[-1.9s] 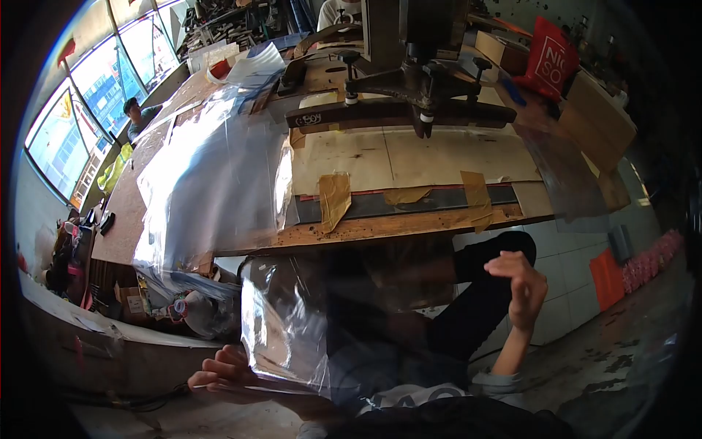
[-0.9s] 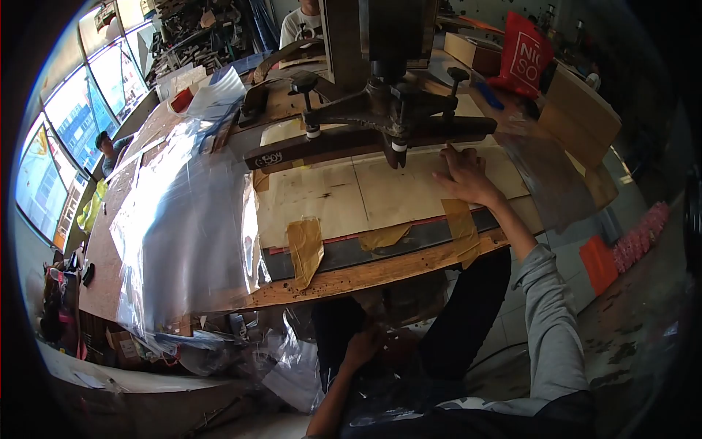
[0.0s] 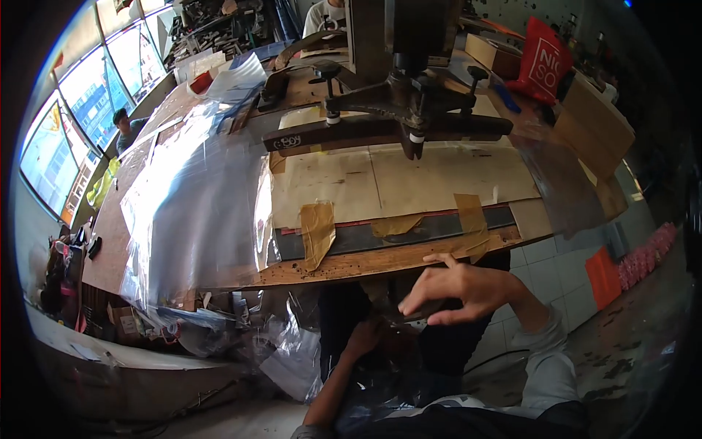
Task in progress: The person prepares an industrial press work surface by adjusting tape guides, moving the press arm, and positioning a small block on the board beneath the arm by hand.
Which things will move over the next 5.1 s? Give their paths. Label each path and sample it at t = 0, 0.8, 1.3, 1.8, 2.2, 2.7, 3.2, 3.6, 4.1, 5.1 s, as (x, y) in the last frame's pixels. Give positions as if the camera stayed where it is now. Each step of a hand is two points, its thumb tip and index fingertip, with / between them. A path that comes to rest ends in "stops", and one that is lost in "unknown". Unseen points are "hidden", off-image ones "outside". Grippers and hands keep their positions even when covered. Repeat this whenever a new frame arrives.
clear glossy plastic sheet: (371, 386) (371, 364) hidden hidden hidden hidden hidden hidden hidden hidden
clear flat plastic sheet: (562, 184) (562, 184) (562, 184) (562, 184) (562, 184) (562, 184) (567, 183) (562, 184) (666, 236) (426, 296)
left hand: (386, 325)/(385, 322) (354, 348)/(357, 346) (265, 327)/(257, 323) (392, 325)/(392, 309) (404, 332)/(408, 320) (478, 298)/(477, 286) (541, 241)/(548, 180) (545, 238)/(545, 192) (574, 215)/(561, 193) (365, 269)/(329, 236)
right hand: (429, 322)/(405, 302) (398, 338)/(391, 331) (493, 300)/(475, 285) (518, 147)/(513, 130) (521, 146)/(516, 130) (525, 147)/(517, 126) (525, 144)/(525, 140) (603, 121)/(600, 121) unknown

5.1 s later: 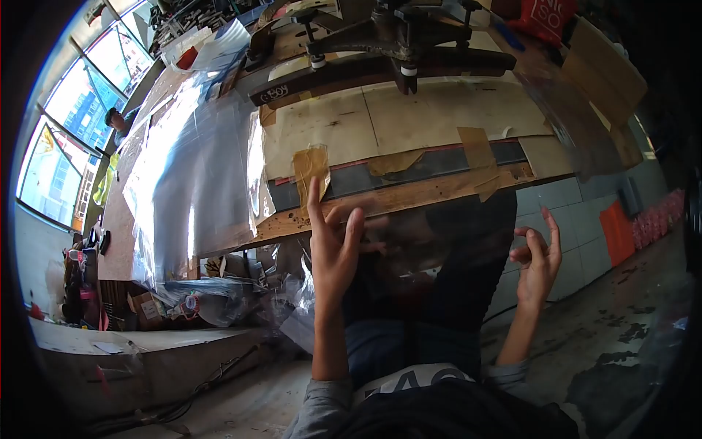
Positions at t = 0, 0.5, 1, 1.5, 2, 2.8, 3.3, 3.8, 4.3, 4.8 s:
clear flat plastic sheet: (433, 239) (420, 233) (420, 223) (417, 208) (419, 201) (431, 183) (415, 180) (407, 177) (418, 174) (407, 173)
left hand: (361, 211)/(322, 180) (343, 207)/(323, 174) (351, 199)/(332, 168) (344, 186)/(325, 160) (346, 187)/(329, 162) (345, 190)/(328, 161) (352, 227)/(334, 204) (356, 225)/(351, 197) (382, 218)/(390, 202) (366, 214)/(365, 208)
right hand: (533, 228)/(539, 209) (519, 218)/(517, 203) (523, 207)/(520, 194) (517, 194)/(518, 180) (518, 189)/(519, 175) (518, 190)/(519, 177) (512, 187)/(519, 164) (479, 194)/(479, 169) (485, 178)/(483, 172) (486, 180)/(486, 175)

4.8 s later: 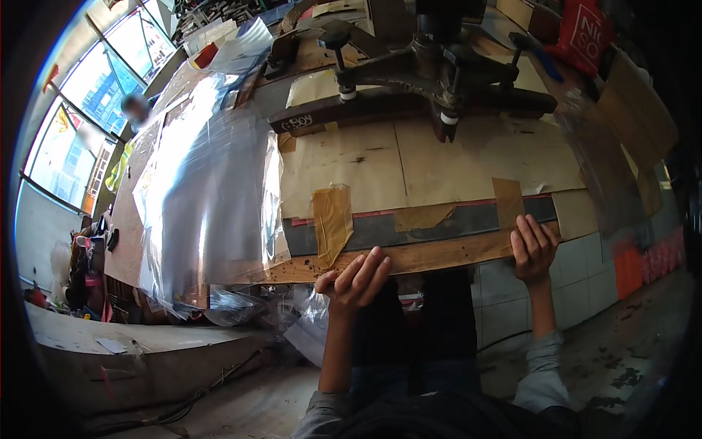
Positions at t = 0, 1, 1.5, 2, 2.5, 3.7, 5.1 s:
clear flat plastic sheet: (437, 244) (435, 245) (435, 246) (436, 247) (436, 248) (439, 258) (435, 197)
left hand: (385, 265)/(386, 261) (385, 267)/(390, 263) (386, 268)/(391, 263) (390, 269)/(391, 264) (397, 272)/(391, 265) (386, 284)/(387, 264) (368, 170)/(374, 141)
right hand: (513, 238)/(513, 235) (515, 241)/(516, 240) (513, 240)/(515, 240) (514, 241)/(515, 241) (514, 242)/(515, 242) (508, 265)/(513, 238) (501, 160)/(492, 134)

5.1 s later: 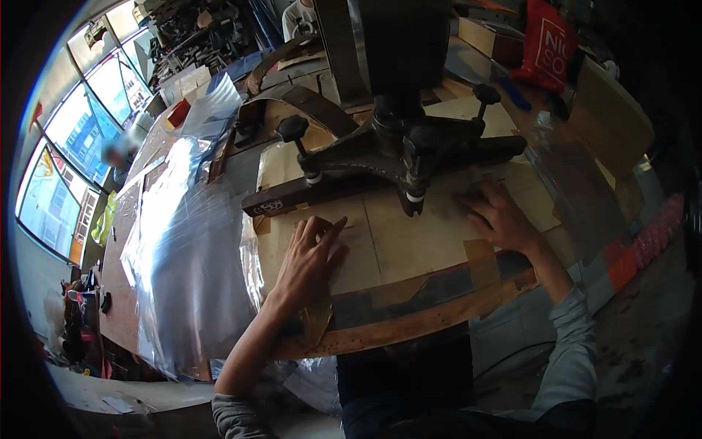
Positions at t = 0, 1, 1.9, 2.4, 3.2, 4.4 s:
clear flat plastic sheet: (408, 269) (415, 288) (410, 262) (408, 258) (404, 255) (399, 250)
left hand: (341, 251)/(344, 222) (364, 289)/(357, 250) (354, 268)/(345, 224) (348, 264)/(342, 225) (355, 258)/(338, 220) (355, 258)/(335, 218)
right hand: (471, 219)/(461, 195) (487, 246)/(482, 233) (463, 219)/(465, 198) (463, 217)/(464, 193) (468, 215)/(468, 188) (472, 208)/(459, 185)

